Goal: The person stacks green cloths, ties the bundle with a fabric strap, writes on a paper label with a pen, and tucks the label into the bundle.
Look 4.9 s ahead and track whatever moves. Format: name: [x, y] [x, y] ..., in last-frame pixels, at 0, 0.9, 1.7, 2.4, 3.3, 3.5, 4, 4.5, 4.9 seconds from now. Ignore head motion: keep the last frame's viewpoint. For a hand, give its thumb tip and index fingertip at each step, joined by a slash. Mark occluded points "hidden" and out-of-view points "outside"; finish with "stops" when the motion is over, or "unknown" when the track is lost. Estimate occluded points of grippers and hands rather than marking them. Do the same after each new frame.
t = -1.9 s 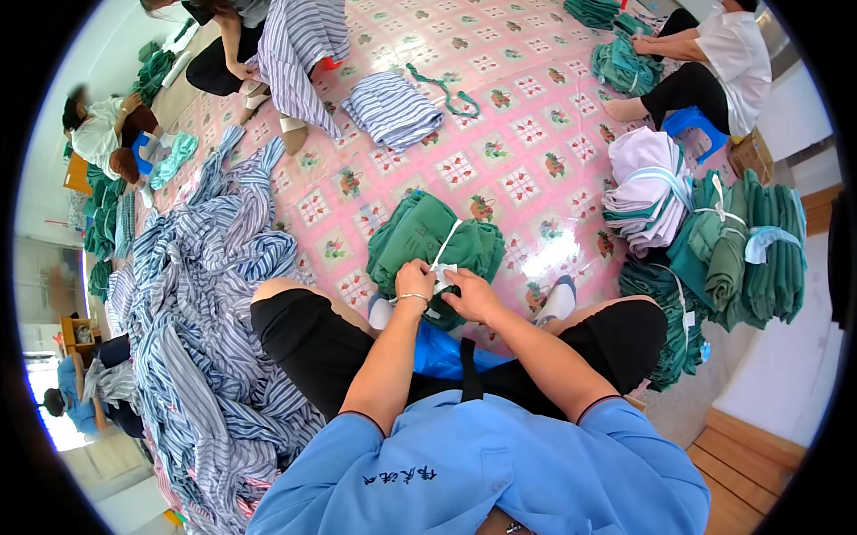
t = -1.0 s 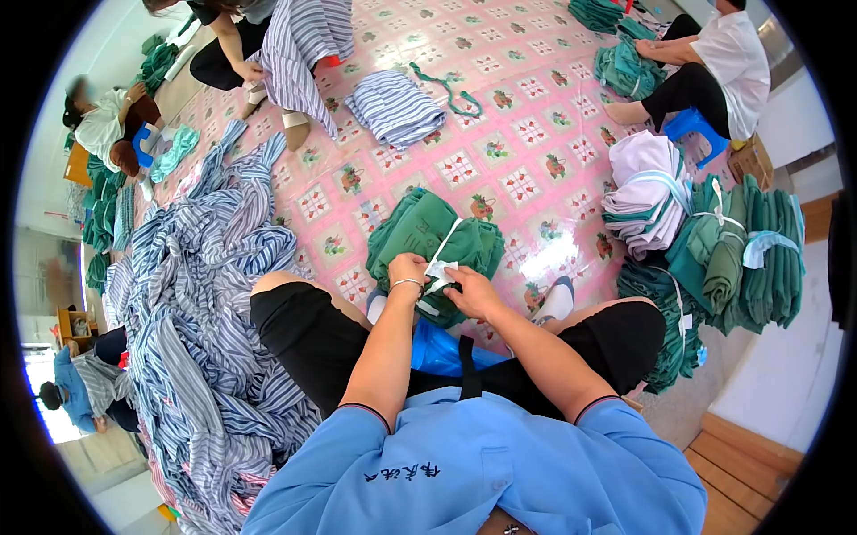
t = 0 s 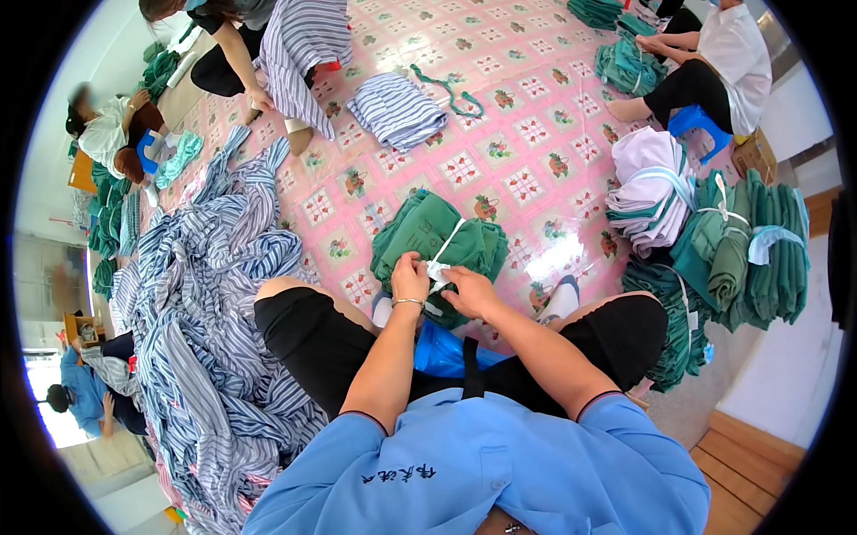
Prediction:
tied bundle of green cloths: [439, 247] [439, 247] [439, 247] [446, 253] [458, 239] [493, 241] [591, 246] [585, 240] [585, 240]
white paper label: [438, 273] [429, 265] [429, 265] [428, 264] [448, 240] [496, 221] [622, 253] [611, 249] [611, 249]
left hand: [417, 263]/[417, 258] [414, 252]/[411, 249] [418, 257]/[414, 251] [423, 283]/[420, 280] [453, 265]/[451, 265] [493, 247]/[493, 248] [574, 299]/[572, 282] [510, 275]/[515, 250] unknown
right hand: [444, 294]/[444, 272] [442, 297]/[440, 273] [444, 288]/[443, 269] [443, 272]/[448, 278] [564, 330]/[557, 311] [693, 386]/[691, 371] [566, 427]/[566, 423] [548, 424]/[552, 416] [537, 425]/[542, 417]

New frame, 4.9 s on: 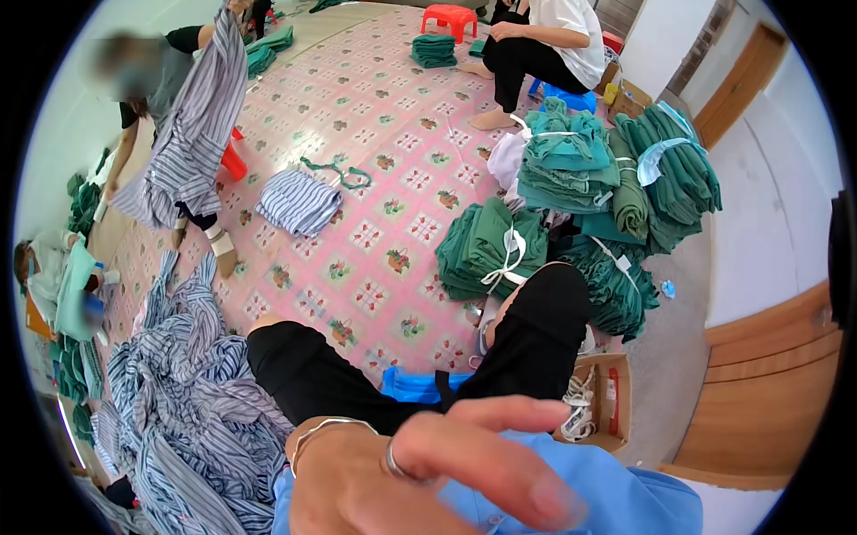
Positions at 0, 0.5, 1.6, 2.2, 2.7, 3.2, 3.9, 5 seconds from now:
cardboard box of fabric straps: [593, 403] [593, 403] [593, 403] [593, 403] [593, 407] [594, 403] [610, 399] [439, 210]
white plastic tub of labels and pens: [580, 339] [580, 339] [580, 339] [580, 339] [580, 339] [568, 350] [582, 354] [413, 368]
left hand: outside outside [336, 326]/[331, 309] [306, 329]/[293, 311] [312, 314]/[304, 298] [328, 308]/[317, 292] [309, 318]/[294, 302] [247, 241]/[293, 230]
right hand: [525, 417]/[527, 409] [518, 419]/[520, 410] [533, 412]/[534, 403] [538, 420]/[539, 410] [547, 432]/[556, 420] [556, 448]/[546, 454] [578, 422]/[569, 418] [563, 300]/[554, 273]

